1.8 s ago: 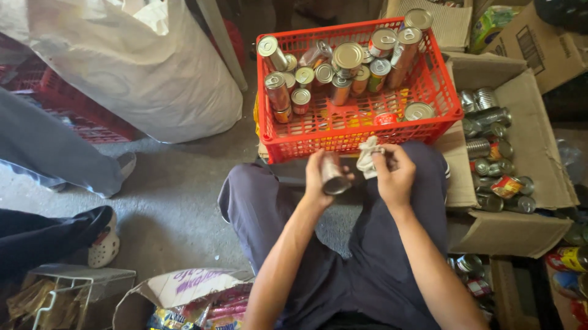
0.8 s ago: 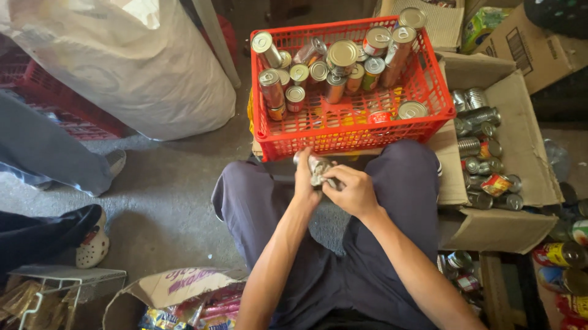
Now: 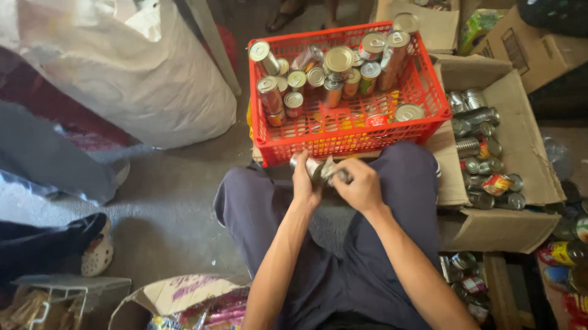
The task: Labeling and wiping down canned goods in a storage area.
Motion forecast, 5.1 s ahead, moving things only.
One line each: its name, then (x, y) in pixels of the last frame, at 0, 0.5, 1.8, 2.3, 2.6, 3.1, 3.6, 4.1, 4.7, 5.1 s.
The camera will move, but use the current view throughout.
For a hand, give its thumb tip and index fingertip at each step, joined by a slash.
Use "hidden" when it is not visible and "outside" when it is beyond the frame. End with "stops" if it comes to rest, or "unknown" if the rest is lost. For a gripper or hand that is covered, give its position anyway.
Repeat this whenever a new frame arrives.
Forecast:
white wiping cloth: (331, 171) (349, 172) (504, 216) (465, 174) (404, 106) (334, 98) (364, 87) (369, 162) (327, 169) (335, 169)
small silver tin can: (308, 167) (331, 166) (502, 199) hidden hidden hidden hidden hidden hidden hidden
ribbed unlabeled silver can: (333, 93) (333, 93) (333, 93) (333, 93) (333, 93) (337, 93) (342, 93) (349, 188) (320, 171) (332, 181)
left hand: (307, 152)/(312, 156) (314, 157)/(327, 154) (347, 166)/(352, 168) (365, 170)/(365, 170) (369, 172)/(365, 167) (365, 173)/(360, 172) (349, 166)/(344, 158) (356, 177)/(357, 173) (311, 148)/(316, 157) (328, 157)/(331, 164)
right hand: (336, 175)/(335, 172) (337, 175)/(345, 173) (495, 202)/(487, 203) (452, 162)/(452, 163) (386, 105)/(394, 93) (343, 102)/(338, 90) (359, 94)/(356, 88) (348, 171)/(350, 165) (330, 175)/(322, 163) (340, 172)/(332, 162)

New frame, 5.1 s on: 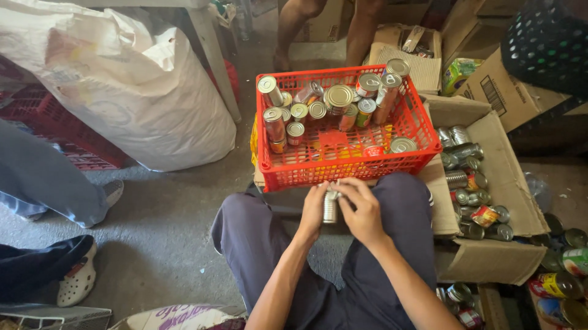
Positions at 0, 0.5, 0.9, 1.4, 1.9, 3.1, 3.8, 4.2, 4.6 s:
white wiping cloth: (336, 193) (325, 209) (321, 195) (328, 197) (322, 212) (322, 193) (328, 192) (321, 202) (331, 190)
ribbed unlabeled silver can: (331, 206) (324, 197) (323, 200) (330, 204) (320, 196) (323, 198) (328, 197) (319, 194) (330, 201)
left hand: (327, 183)/(330, 189) (318, 180)/(321, 191) (317, 180)/(325, 188) (326, 179)/(339, 187) (310, 182)/(321, 193) (317, 177)/(325, 185) (326, 178)/(335, 182) (312, 180)/(318, 189) (323, 178)/(335, 186)
right hand: (341, 197)/(333, 186) (328, 225)/(324, 203) (315, 214)/(325, 185) (317, 211)/(328, 180) (315, 231)/(325, 198) (316, 206)/(324, 178) (322, 200)/(329, 176) (328, 212)/(326, 192) (336, 192)/(334, 175)

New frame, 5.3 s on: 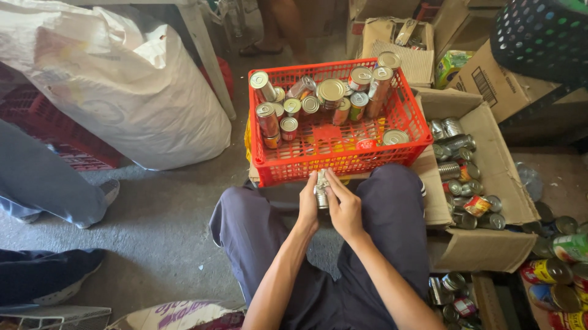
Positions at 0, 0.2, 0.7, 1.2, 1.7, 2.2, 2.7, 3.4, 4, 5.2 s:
white wiping cloth: (322, 181) (318, 190) (319, 181) (322, 200) (333, 191) (338, 183) (334, 185) (333, 198) (331, 191) (334, 193)
left hand: (315, 170)/(325, 178) (310, 170)/(321, 177) (314, 168)/(322, 174) (310, 171)/(318, 182) (316, 172)/(329, 180) (315, 168)/(331, 175) (327, 175)/(333, 185) (310, 172)/(319, 179) (310, 168)/(323, 182) (323, 175)/(329, 186)
right hand: (326, 188)/(324, 172) (324, 197)/(321, 180) (322, 189)/(320, 174) (324, 206)/(322, 194) (331, 196)/(334, 190) (332, 183)/(337, 179) (329, 193)/(337, 189) (332, 191)/(329, 190) (330, 189)/(330, 186) (335, 194)/(337, 195)

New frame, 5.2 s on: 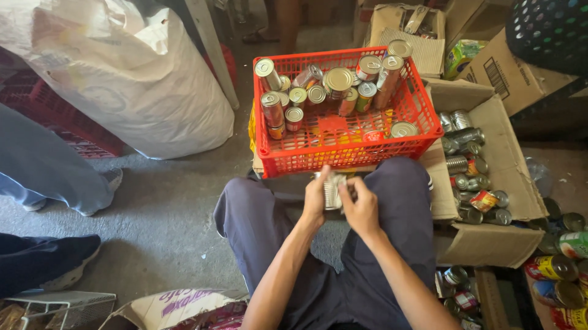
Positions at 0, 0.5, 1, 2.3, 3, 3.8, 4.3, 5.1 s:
white wiping cloth: (339, 186) (347, 182) (358, 210) (357, 203) (363, 206) (353, 204) (358, 203) (360, 205)
ribbed unlabeled silver can: (329, 191) (334, 193) (339, 198) (344, 202) (348, 201) (343, 200) (343, 197) (329, 184)
left hand: (328, 167)/(334, 178) (329, 169)/(340, 178) (352, 201)/(359, 182) (358, 218)/(350, 196) (354, 214)/(349, 193) (350, 201)/(346, 192) (350, 207)/(344, 187) (337, 167)/(333, 176)
right hand: (340, 186)/(342, 188) (349, 174)/(345, 172) (356, 197)/(349, 194) (347, 197)/(348, 193) (361, 201)/(364, 201) (350, 197)/(350, 195) (353, 197)/(353, 194) (365, 195)/(360, 190)

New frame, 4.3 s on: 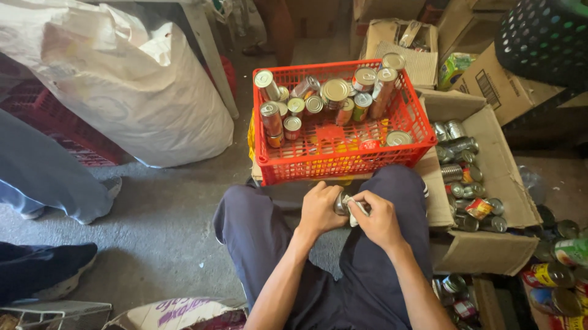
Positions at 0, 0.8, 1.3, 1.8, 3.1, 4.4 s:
white wiping cloth: (356, 210) (357, 211) (341, 210) (335, 205) (340, 199) (475, 236)
ribbed unlabeled silver can: (341, 204) (327, 191) (326, 185) (322, 185) (322, 185) (462, 224)
left hand: (348, 214)/(342, 194) (335, 175)/(331, 183) (333, 175)/(333, 182) (330, 175)/(329, 182) (331, 174)/(327, 181) (433, 245)/(436, 212)
right hand: (351, 203)/(351, 201) (362, 202)/(358, 197) (339, 209)/(340, 202) (336, 203)/(335, 201) (344, 195)/(346, 192) (453, 223)/(479, 219)

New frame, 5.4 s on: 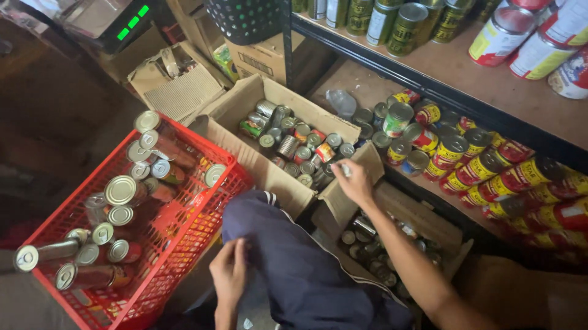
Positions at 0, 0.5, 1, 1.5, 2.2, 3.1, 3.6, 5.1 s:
white wiping cloth: (346, 170) (240, 189) (181, 199) (120, 210) (204, 241) (176, 291) (182, 303) (194, 289)
can with red and yellow label: (96, 207) (96, 207) (96, 207) (115, 230) (206, 264) (212, 269) (195, 272) (202, 269)
left hand: (241, 243)/(248, 246) (226, 268)/(218, 263) (230, 258)/(221, 251) (219, 256)/(216, 255) (183, 267)/(219, 252) (200, 264)/(219, 262) (177, 277)/(203, 266) (186, 270)/(210, 262)
right hand: (332, 167)/(334, 169) (226, 196)/(226, 191) (130, 230)/(109, 205) (112, 238)/(121, 200) (207, 237)/(195, 231) (186, 293)/(173, 294) (186, 306)/(175, 309) (194, 294)/(183, 293)

